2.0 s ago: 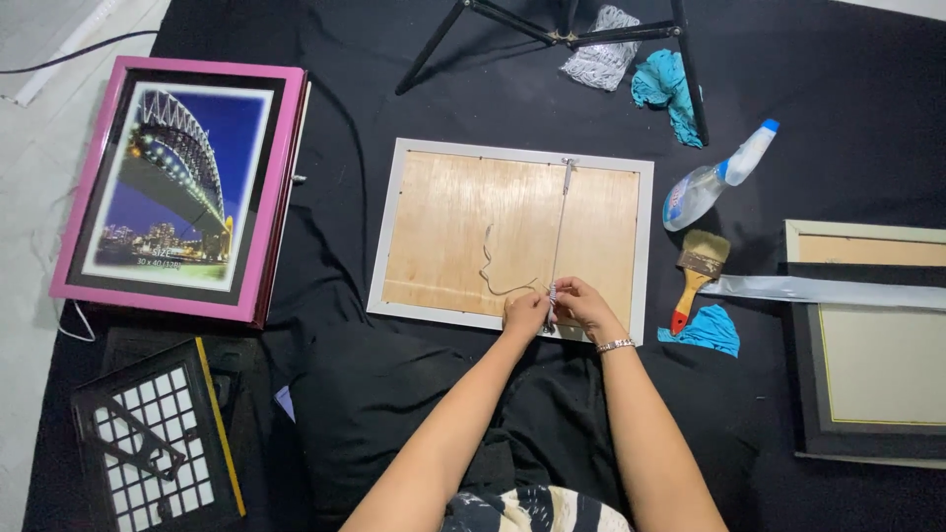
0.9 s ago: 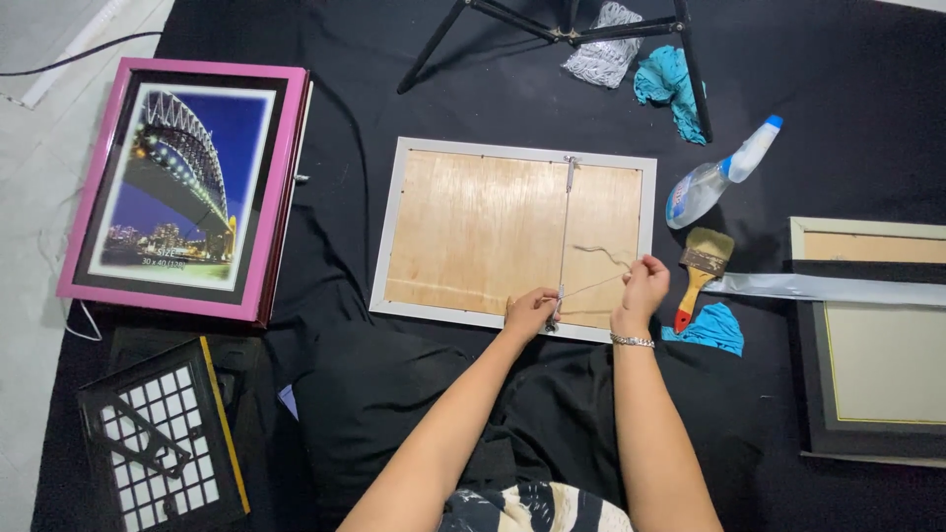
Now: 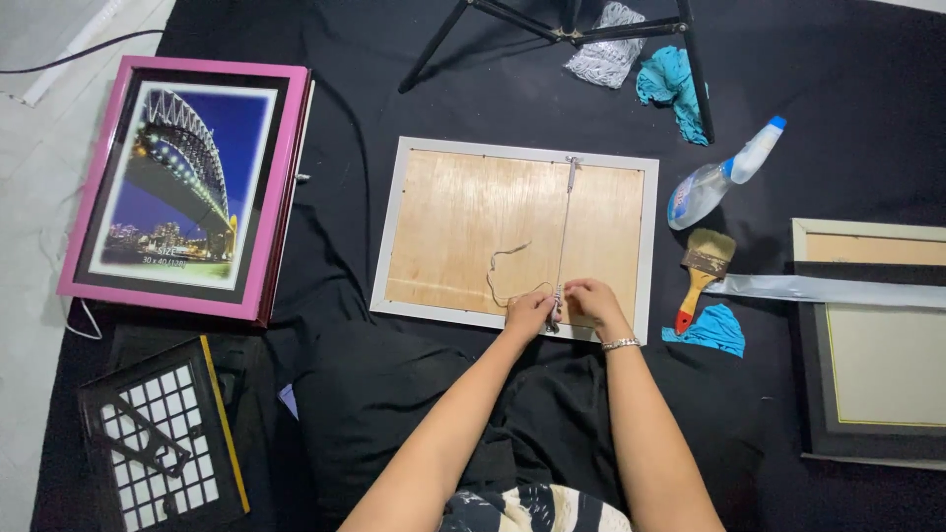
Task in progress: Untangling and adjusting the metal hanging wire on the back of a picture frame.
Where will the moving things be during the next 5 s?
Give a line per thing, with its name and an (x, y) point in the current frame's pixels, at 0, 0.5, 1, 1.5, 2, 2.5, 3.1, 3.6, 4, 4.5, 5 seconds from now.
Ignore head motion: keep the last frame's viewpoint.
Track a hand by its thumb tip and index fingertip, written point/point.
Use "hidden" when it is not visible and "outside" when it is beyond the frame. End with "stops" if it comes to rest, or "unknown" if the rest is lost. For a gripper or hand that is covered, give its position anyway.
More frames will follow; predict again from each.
thin silver hanging wire: (557, 291) (555, 291) (558, 290) (562, 294) (561, 266) (559, 290) (557, 292) (558, 293) (565, 289) stops
right hand: (569, 290)/(563, 284) (556, 298)/(547, 288) (571, 283)/(572, 267) (626, 258)/(636, 248) (554, 282)/(538, 268) (566, 289)/(560, 288) (558, 301)/(552, 297) (559, 299)/(553, 294) (579, 281)/(582, 269) (626, 257)/(635, 252) (596, 258)/(600, 227)

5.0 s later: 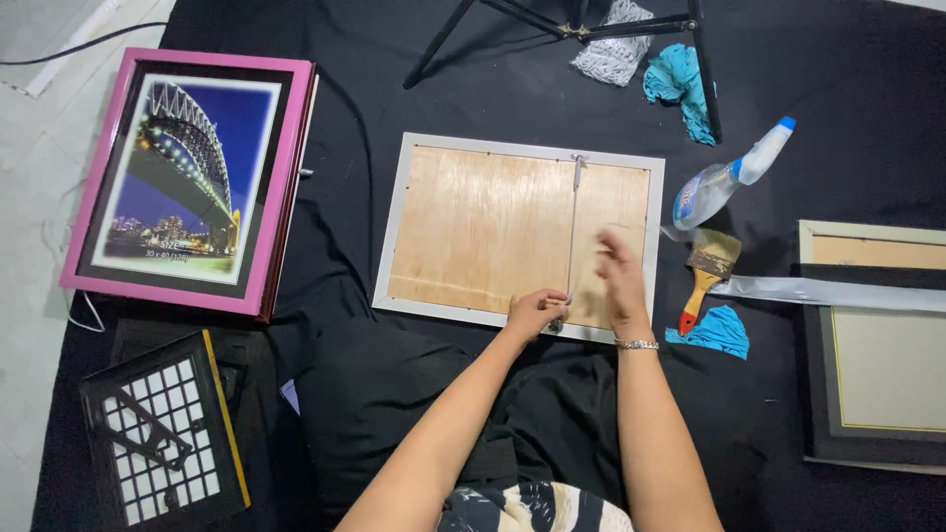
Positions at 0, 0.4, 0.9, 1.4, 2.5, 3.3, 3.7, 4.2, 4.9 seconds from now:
left hand: (565, 309)/(566, 295) (565, 306)/(565, 304) (554, 294)/(557, 295) (545, 289)/(547, 299) (560, 301)/(561, 296) (559, 310)/(556, 303) (553, 302)/(551, 300) (553, 303)/(553, 302) (560, 308)/(558, 304)
right hand: (598, 258)/(602, 227) (581, 270)/(583, 261) (559, 292)/(554, 295) (559, 290)/(550, 289) (598, 262)/(601, 250) (602, 267)/(594, 248) (555, 322)/(558, 311) (554, 315)/(559, 313) (573, 287)/(574, 288)

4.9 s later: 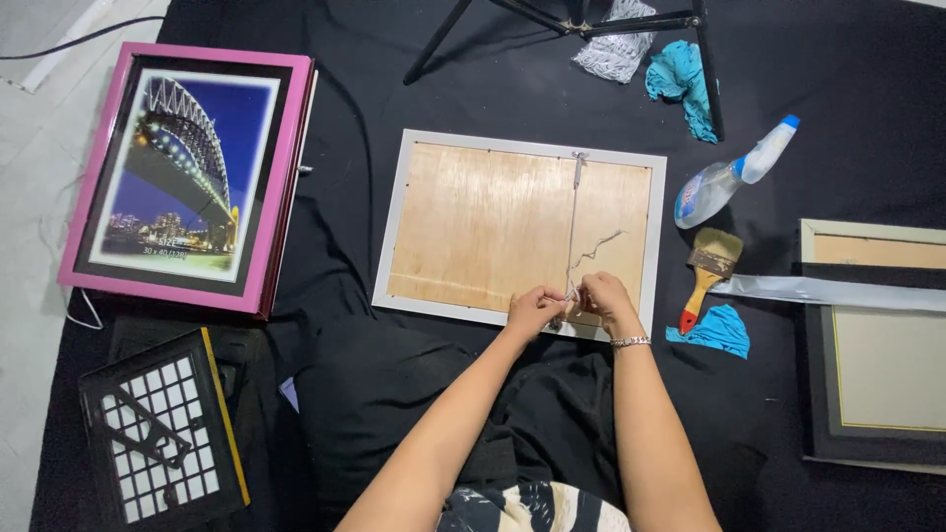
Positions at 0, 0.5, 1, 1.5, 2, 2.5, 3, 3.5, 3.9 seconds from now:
right hand: (579, 286)/(580, 287) (616, 261)/(614, 252) (583, 259)/(573, 246) (563, 271)/(558, 264) (553, 294)/(555, 289) (566, 291)/(556, 286) (569, 314)/(548, 284) (561, 312)/(561, 304) (595, 278)/(598, 279)

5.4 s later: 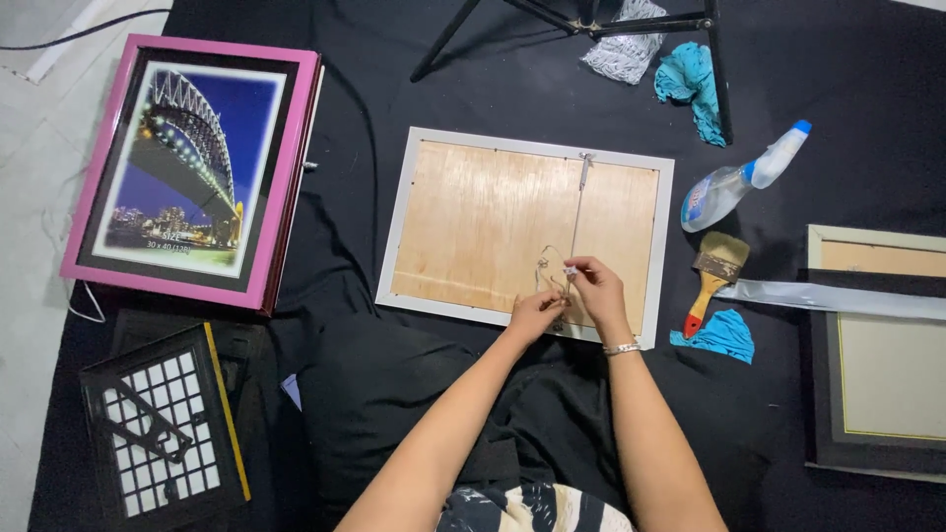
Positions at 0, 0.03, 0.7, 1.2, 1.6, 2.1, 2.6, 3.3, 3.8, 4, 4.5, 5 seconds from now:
thin silver hanging wire: (565, 278) (564, 278) (563, 287) (562, 290) (571, 287) (568, 294) (564, 297) (566, 252) (560, 290) (560, 286) stops
right hand: (569, 275)/(568, 262) (566, 278)/(563, 265) (571, 289)/(561, 282) (565, 297)/(558, 293) (570, 288)/(577, 274) (626, 273)/(633, 264) (652, 290)/(647, 274) (542, 283)/(522, 272) (571, 297)/(572, 290) (569, 294)/(563, 284) (565, 296)/(569, 285) (596, 269)/(603, 258)

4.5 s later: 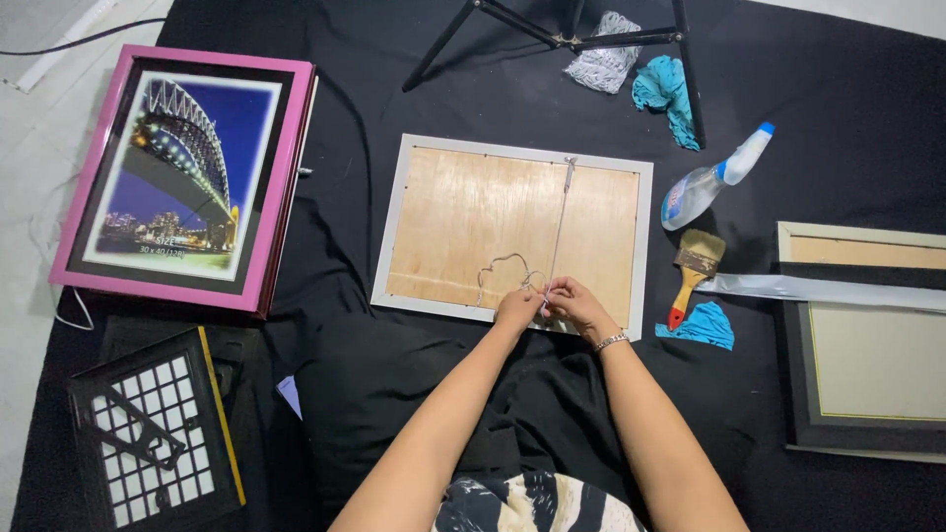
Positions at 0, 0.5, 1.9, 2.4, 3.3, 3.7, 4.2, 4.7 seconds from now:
thin silver hanging wire: (545, 288) (547, 283) (544, 287) (548, 280) (551, 282) (551, 283) (549, 287) (555, 311)
right hand: (546, 296)/(549, 285) (575, 268)/(581, 259) (546, 258)/(546, 235) (556, 293)/(559, 289) (544, 295)/(548, 295) (544, 295)/(555, 287) (577, 268)/(582, 261) (675, 258)/(683, 253)

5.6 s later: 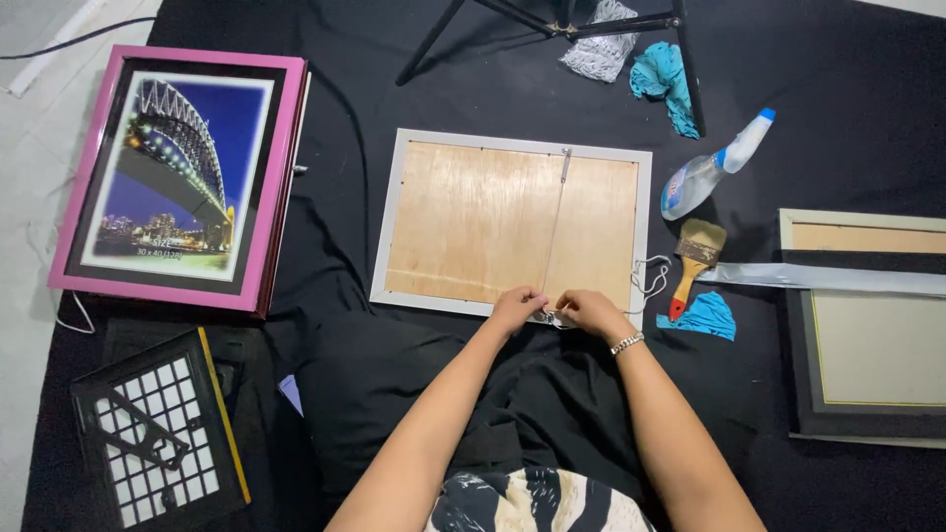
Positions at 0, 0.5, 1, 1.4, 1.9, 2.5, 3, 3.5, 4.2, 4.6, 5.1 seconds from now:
thin silver hanging wire: (553, 310) (552, 294) (480, 234) (526, 288) (509, 270) (494, 295) (662, 242) (599, 218) (606, 206) stops
white picture frame with plywood back: (514, 228) (514, 228) (514, 228) (514, 228) (514, 228) (514, 228) (514, 228) (525, 229) (523, 222) (527, 222) (537, 219)
left hand: (546, 298)/(546, 302) (551, 275)/(555, 283) (458, 209)/(465, 207) (514, 282)/(517, 277) (485, 255)/(489, 253) (480, 264)/(483, 267) (427, 262)/(434, 254) (403, 272)/(389, 262) (397, 273)/(382, 274) (403, 264)/(391, 262) (403, 256)/(390, 250)
right hand: (564, 313)/(559, 309) (552, 325)/(551, 317) (571, 283)/(566, 281) (629, 240)/(624, 246) (646, 262)/(652, 263) (642, 271)/(645, 274) (787, 216)/(792, 218) (613, 261)/(633, 227) (639, 281)/(659, 284) (645, 273)/(657, 287) (658, 264)/(678, 274)

